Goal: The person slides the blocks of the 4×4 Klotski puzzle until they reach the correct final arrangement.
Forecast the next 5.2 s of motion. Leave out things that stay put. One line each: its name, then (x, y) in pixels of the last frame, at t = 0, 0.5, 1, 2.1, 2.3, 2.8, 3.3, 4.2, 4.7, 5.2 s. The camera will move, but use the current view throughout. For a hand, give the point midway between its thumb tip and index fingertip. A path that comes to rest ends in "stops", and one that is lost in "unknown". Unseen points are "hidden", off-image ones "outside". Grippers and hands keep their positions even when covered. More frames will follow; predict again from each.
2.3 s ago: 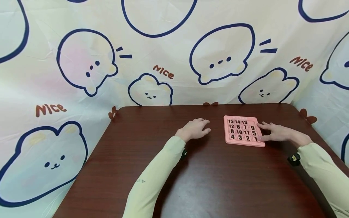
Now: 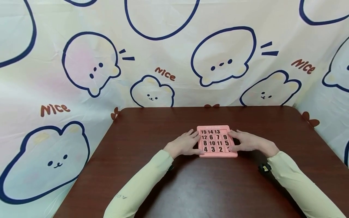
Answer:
pink sliding number puzzle: (216, 141) (210, 145) stops
left hand: (199, 144) (192, 148) (193, 149) (194, 149) (194, 150) (198, 134) (205, 130) (207, 140) (209, 141) (213, 141)
right hand: (224, 140) (218, 144) stops

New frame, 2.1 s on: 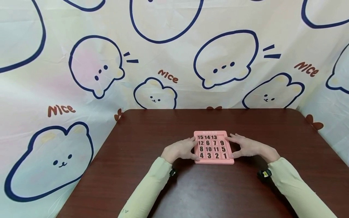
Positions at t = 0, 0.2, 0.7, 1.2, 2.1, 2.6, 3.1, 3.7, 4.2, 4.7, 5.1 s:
left hand: (196, 150) (197, 151) (200, 135) (207, 132) (209, 142) (211, 142) (215, 143) (215, 143) (217, 143) (209, 138) (205, 139)

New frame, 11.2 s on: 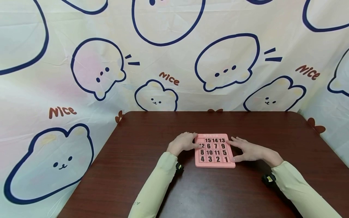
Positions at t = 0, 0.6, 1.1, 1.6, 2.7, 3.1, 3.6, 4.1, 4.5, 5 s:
left hand: (196, 141) (196, 142) (195, 143) (194, 143) (196, 156) (197, 157) (198, 159) (200, 159) (200, 155) (200, 152)

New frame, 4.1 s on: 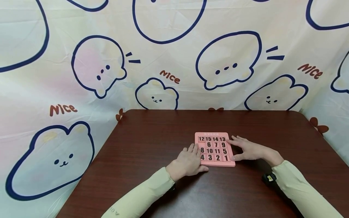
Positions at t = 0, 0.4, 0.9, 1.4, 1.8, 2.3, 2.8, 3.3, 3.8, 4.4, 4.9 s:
left hand: (200, 158) (200, 154) (201, 151) (198, 152) (199, 165) (202, 169) (202, 166) (201, 160) (210, 167) (209, 166) (204, 166)

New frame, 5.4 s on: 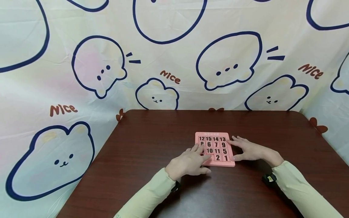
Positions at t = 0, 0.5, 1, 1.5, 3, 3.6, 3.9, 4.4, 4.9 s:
left hand: (208, 164) (220, 168) (218, 168) (212, 168) (221, 168) (213, 164) (207, 155) (215, 150) (220, 156)

